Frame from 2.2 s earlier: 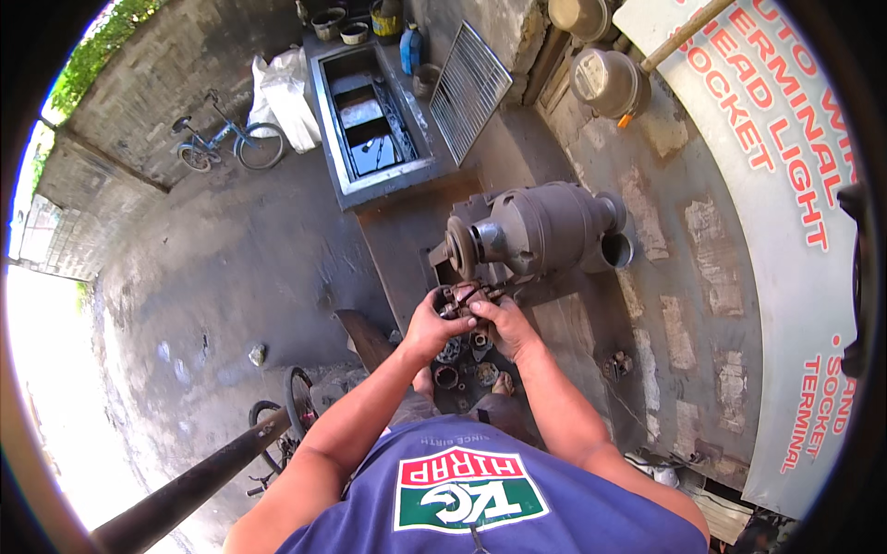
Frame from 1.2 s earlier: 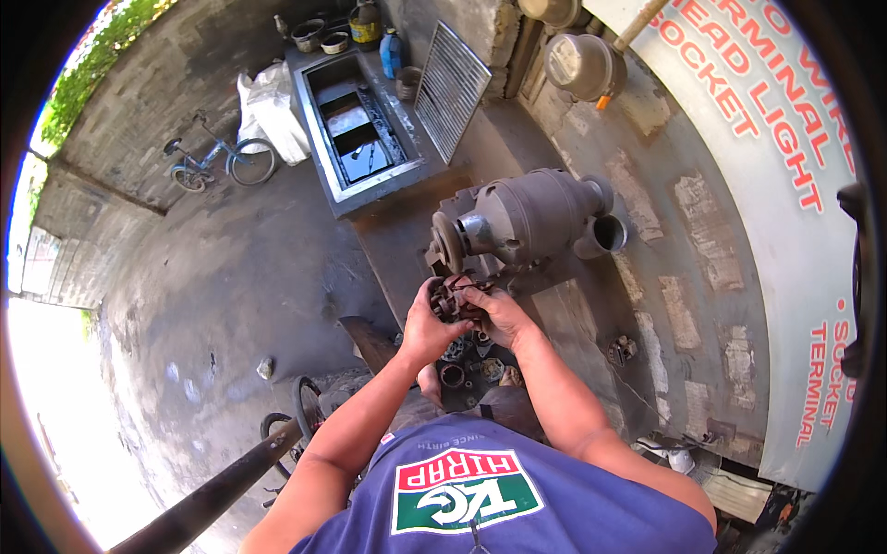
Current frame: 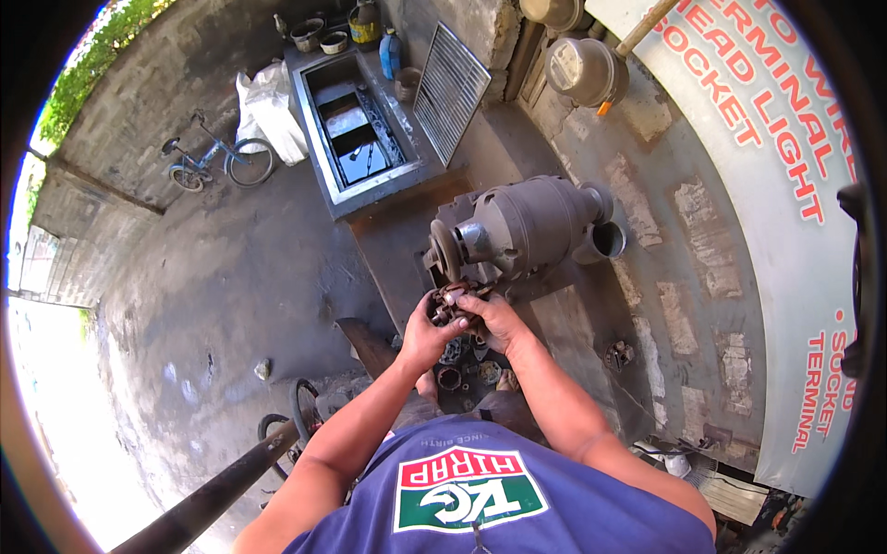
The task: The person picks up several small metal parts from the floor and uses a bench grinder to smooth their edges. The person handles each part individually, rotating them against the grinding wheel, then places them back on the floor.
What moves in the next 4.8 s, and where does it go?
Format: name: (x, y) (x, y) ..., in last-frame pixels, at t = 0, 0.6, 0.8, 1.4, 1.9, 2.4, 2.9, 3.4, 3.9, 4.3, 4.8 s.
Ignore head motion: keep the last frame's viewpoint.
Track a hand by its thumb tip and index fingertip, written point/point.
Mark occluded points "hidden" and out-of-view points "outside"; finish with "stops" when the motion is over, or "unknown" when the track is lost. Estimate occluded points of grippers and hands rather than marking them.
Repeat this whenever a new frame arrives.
left hand: (466, 320)/(450, 291) (461, 317)/(450, 297) (465, 321)/(450, 297) (466, 314)/(456, 290) (472, 320)/(461, 292) (472, 324)/(450, 281) (455, 315)/(455, 289) (461, 311)/(455, 289) (458, 316)/(450, 292) (458, 316)/(446, 285) (449, 303)/(454, 296)

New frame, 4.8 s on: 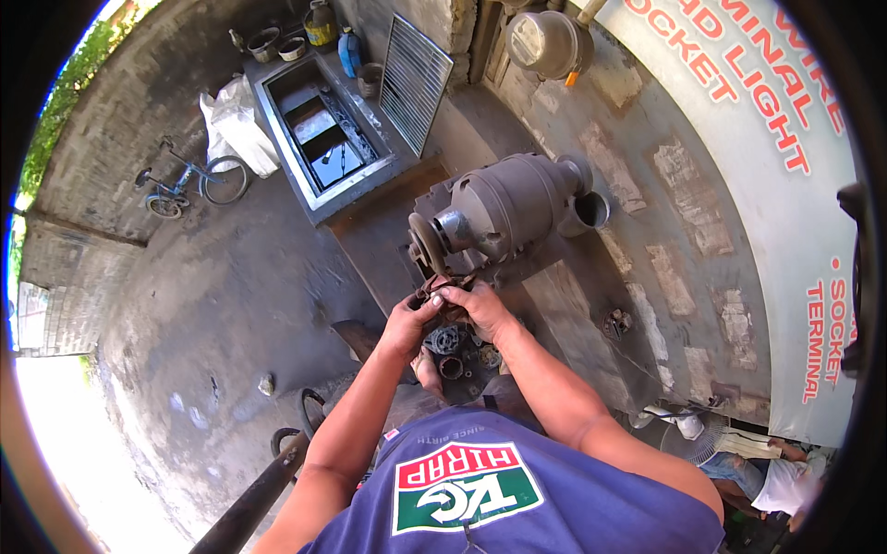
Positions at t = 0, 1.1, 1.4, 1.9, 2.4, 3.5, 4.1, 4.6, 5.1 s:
metal alternator rotor with shaft: (435, 295) (434, 297) (439, 301) (447, 331) (503, 335) (449, 297) (440, 297) (438, 295) (448, 295)
left hand: (438, 295)/(443, 286) (442, 305)/(438, 289) (438, 300)/(441, 287) (445, 346)/(440, 316) (502, 346)/(501, 320) (457, 308)/(447, 285) (449, 297)/(445, 282) (457, 313)/(431, 281) (456, 306)/(452, 280)
right hand: (445, 289)/(437, 284) (435, 289)/(432, 290) (430, 287)/(434, 289) (437, 323)/(436, 321) (504, 323)/(498, 326) (459, 295)/(448, 287) (447, 286)/(442, 287) (442, 290)/(436, 284) (459, 296)/(450, 280)

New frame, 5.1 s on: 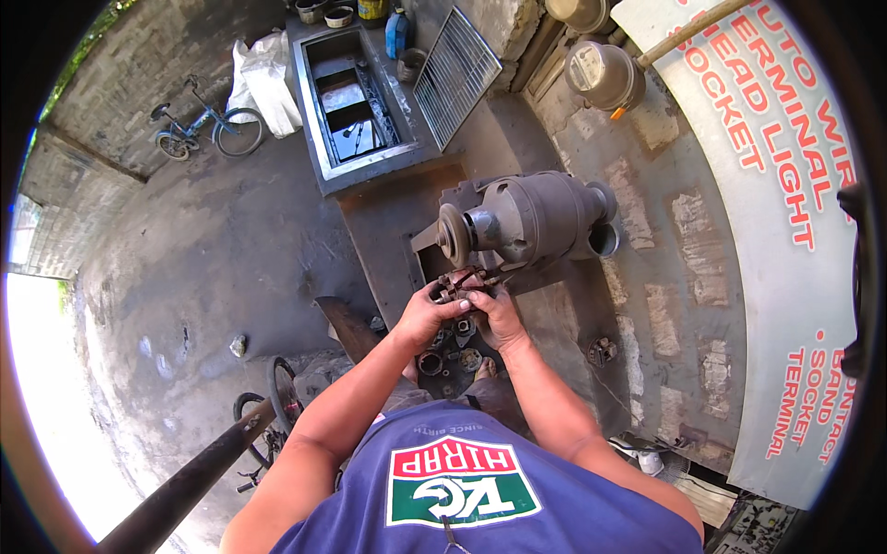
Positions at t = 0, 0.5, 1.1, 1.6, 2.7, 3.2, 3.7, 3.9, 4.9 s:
metal alternator rotor with shaft: (460, 291) (460, 291) (469, 308) (467, 298) (460, 290) (460, 288) (458, 285) (458, 285) (463, 318)
left hand: (466, 303)/(465, 277) (470, 306)/(462, 277) (473, 320)/(460, 293) (478, 318)/(459, 291) (468, 310)/(450, 281) (467, 311)/(447, 273) (466, 301)/(447, 278) (467, 300)/(450, 281) (470, 333)/(453, 304)
right hand: (472, 294)/(464, 277) (473, 287)/(467, 273) (501, 305)/(476, 303) (479, 302)/(465, 289) (469, 292)/(457, 282) (472, 293)/(459, 277) (469, 282)/(456, 275) (467, 283)/(458, 277) (469, 321)/(460, 311)

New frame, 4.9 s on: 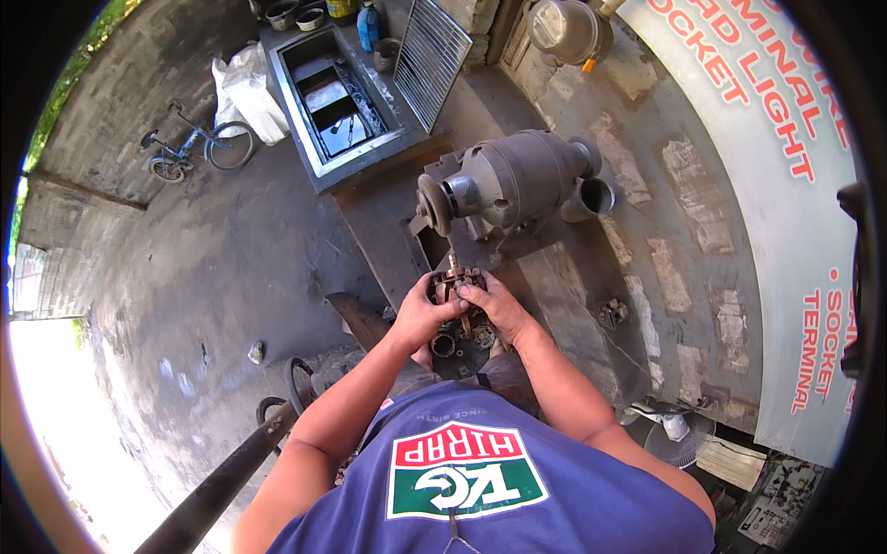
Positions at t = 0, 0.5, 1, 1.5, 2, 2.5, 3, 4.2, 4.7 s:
metal alternator rotor with shaft: (456, 288) (452, 260) (451, 270) (456, 262) (455, 258) (463, 279) (460, 263) (461, 263) (458, 284)
left hand: (464, 302)/(447, 277) (451, 255)/(447, 250) (460, 276)/(446, 264) (448, 255)/(453, 254) (443, 249)/(450, 250) (455, 274)/(460, 272) (444, 245)/(463, 250) (440, 246)/(464, 246) (448, 282)/(455, 273)
right hand: (461, 289)/(452, 281) (464, 247)/(451, 250) (469, 266)/(455, 257) (454, 272)/(461, 248) (448, 265)/(455, 245) (465, 288)/(457, 268) (457, 248)/(446, 250) (458, 244)/(445, 246) (452, 294)/(463, 258)

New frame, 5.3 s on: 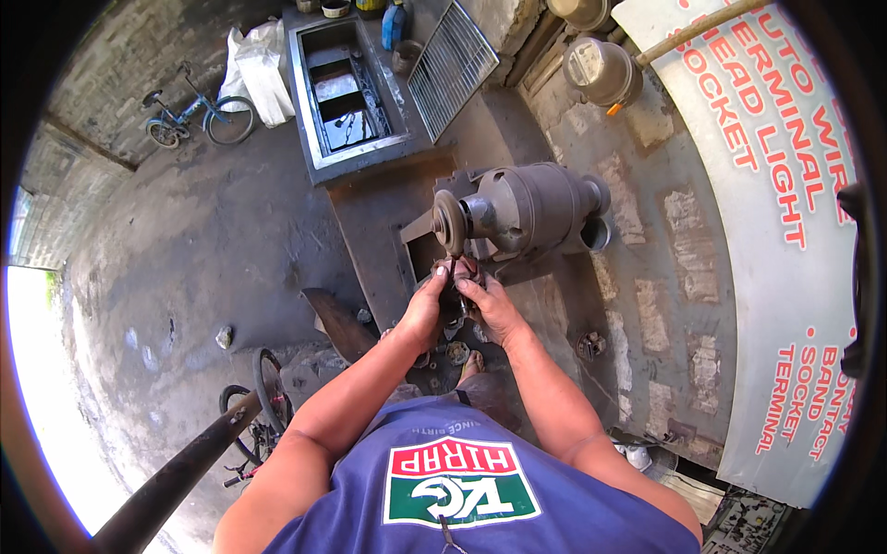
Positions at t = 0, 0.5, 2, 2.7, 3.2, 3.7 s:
metal alternator rotor with shaft: (456, 284) (457, 299) (456, 284) (469, 293) (459, 277) (466, 302)
left hand: (438, 267)/(464, 267) (443, 290)/(455, 286) (439, 271)/(468, 272) (448, 287)/(470, 287) (441, 262)/(468, 266) (455, 295)/(465, 292)
right hand: (461, 281)/(450, 265) (449, 318)/(465, 281) (465, 275)/(449, 269) (459, 310)/(470, 279) (452, 276)/(456, 264) (457, 326)/(487, 278)

